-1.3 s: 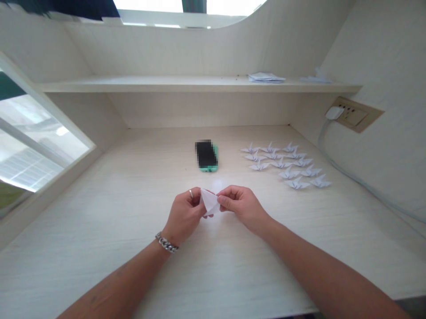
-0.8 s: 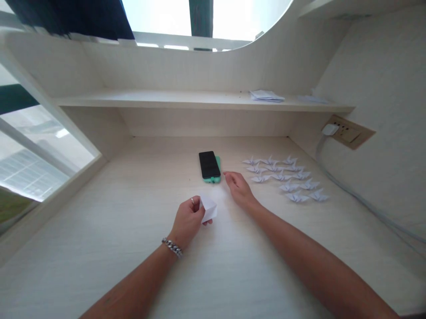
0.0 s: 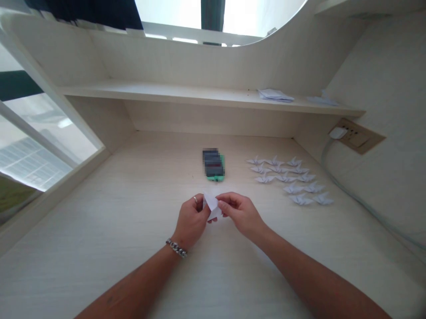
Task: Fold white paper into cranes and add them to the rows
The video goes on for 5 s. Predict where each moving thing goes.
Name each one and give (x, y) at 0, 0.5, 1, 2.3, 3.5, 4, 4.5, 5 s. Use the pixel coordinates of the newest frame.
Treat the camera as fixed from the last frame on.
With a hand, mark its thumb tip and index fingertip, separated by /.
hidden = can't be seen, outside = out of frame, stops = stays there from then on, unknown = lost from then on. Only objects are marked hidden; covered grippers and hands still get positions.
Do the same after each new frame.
left hand: (217, 203)/(216, 205) (225, 209)/(223, 208) (219, 205)/(217, 200) (226, 206)/(223, 201) (225, 209)/(224, 200) (217, 207)/(219, 195) (211, 209)/(215, 191) (211, 205)/(212, 190)
right hand: (217, 203)/(214, 201) (226, 207)/(225, 205) (223, 213)/(222, 204) (226, 208)/(221, 203) (226, 208)/(223, 203) (221, 209)/(225, 207) (218, 215)/(224, 206) (215, 217)/(220, 222)

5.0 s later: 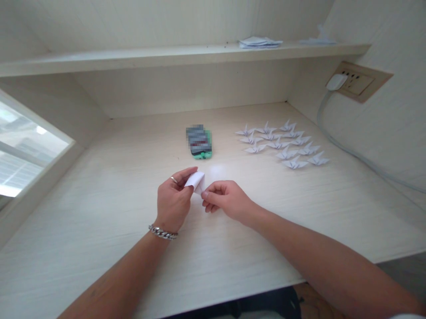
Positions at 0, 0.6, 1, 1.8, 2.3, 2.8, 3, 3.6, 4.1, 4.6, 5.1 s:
white folded origami paper: (196, 182) (204, 189) (205, 190) (207, 194) (209, 196) (206, 190) (202, 187) (205, 187) (206, 187) (208, 181) (212, 184)
left hand: (195, 184)/(196, 169) (208, 183)/(209, 179) (211, 183)/(211, 184) (217, 188)/(211, 198) (216, 192)/(210, 201) (210, 184)/(209, 187) (206, 183)/(206, 177) (206, 188)/(207, 183) (208, 184)/(208, 183) (201, 178)/(206, 176) (208, 182)/(212, 179)
right hand: (199, 195)/(205, 200) (212, 182)/(208, 181) (212, 182)/(209, 185) (212, 183)/(210, 187) (212, 184)/(208, 186) (215, 175)/(214, 175) (211, 181)/(211, 176) (213, 183)/(211, 180) (209, 183)/(208, 181) (212, 177)/(212, 180) (211, 181)/(212, 182)

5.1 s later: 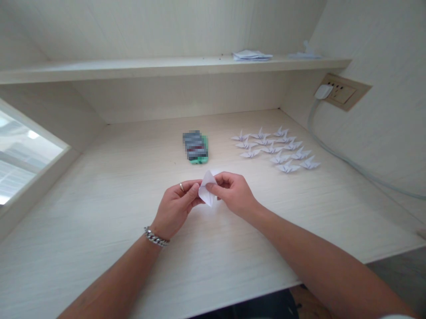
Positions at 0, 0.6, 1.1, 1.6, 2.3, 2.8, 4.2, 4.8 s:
white folded origami paper: (208, 189) (205, 188) (204, 188) (205, 189) (206, 194) (209, 203) stops
left hand: (203, 187)/(208, 184) (202, 186)/(205, 186) (203, 186)/(203, 187) (205, 187)/(202, 189) (209, 193)/(205, 199) (212, 198)/(208, 204) stops
right hand: (206, 186)/(207, 187) (206, 185)/(205, 189) (206, 185)/(205, 194) (205, 185)/(204, 194) (206, 190)/(205, 194) (205, 192)/(206, 197) (206, 189)/(203, 191) (208, 186)/(204, 188)

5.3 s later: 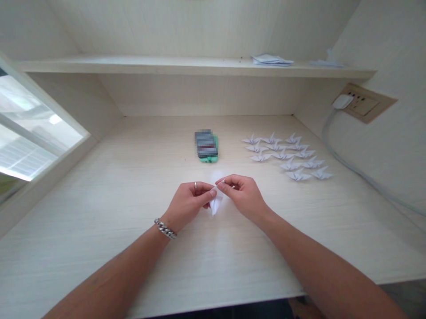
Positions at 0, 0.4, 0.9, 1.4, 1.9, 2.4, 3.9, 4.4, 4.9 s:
white folded origami paper: (216, 198) (216, 187) (217, 185) (218, 184) (220, 183) (221, 183) (221, 182) (223, 180) (216, 188)
left hand: (219, 193)/(219, 195) (215, 187)/(215, 184) (218, 187)/(215, 181) (219, 189)/(215, 181) (221, 192)/(214, 177) (221, 192)/(214, 176) (218, 191)/(216, 184) (219, 196)/(215, 182) (214, 188)/(212, 182)
right hand: (217, 186)/(215, 186) (215, 186)/(217, 190) (215, 185)/(216, 186) (215, 185)/(216, 184) (217, 182)/(218, 182) (218, 180)/(220, 181) (218, 180)/(221, 179) (220, 178)/(222, 178) (215, 186)/(217, 183)

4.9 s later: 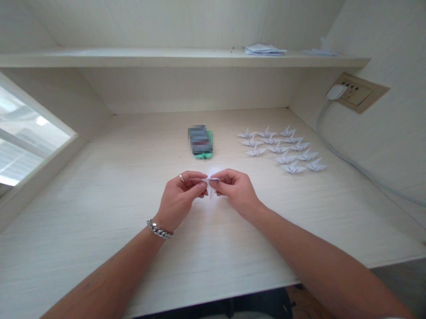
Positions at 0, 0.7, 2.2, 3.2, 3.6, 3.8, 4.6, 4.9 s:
left hand: (208, 184)/(207, 179) (206, 184)/(205, 181) (203, 183)/(203, 186) (208, 183)/(206, 187) (209, 187)/(207, 192) stops
right hand: (209, 183)/(211, 180) (211, 184)/(210, 180) (210, 183)/(211, 187) (211, 181)/(211, 186) (209, 184)/(210, 188) (210, 182)/(211, 186) (211, 181)/(213, 187) (217, 171)/(217, 178)

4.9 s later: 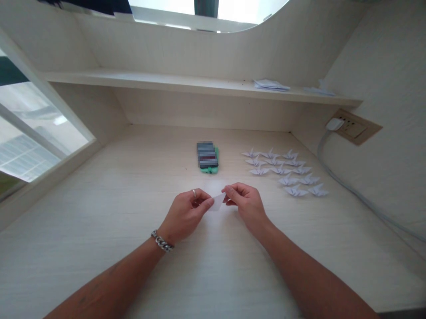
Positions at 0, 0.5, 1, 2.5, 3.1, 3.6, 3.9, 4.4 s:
white folded origami paper: (218, 201) (219, 192) (217, 193) (217, 192) (214, 195) (216, 194) (216, 196) (215, 198)
left hand: (215, 198)/(212, 206) (214, 195)/(214, 203) (218, 202)/(216, 198) (215, 197)/(213, 196) (215, 197)/(211, 197) (216, 199)/(211, 195) (218, 201)/(215, 198) (217, 202)/(215, 196)
right hand: (224, 187)/(223, 193) (221, 190)/(221, 194) (217, 195)/(215, 189) (212, 205)/(215, 195) (217, 197)/(217, 195) (215, 197)/(217, 191) (215, 196)/(216, 195) (214, 197)/(217, 199)

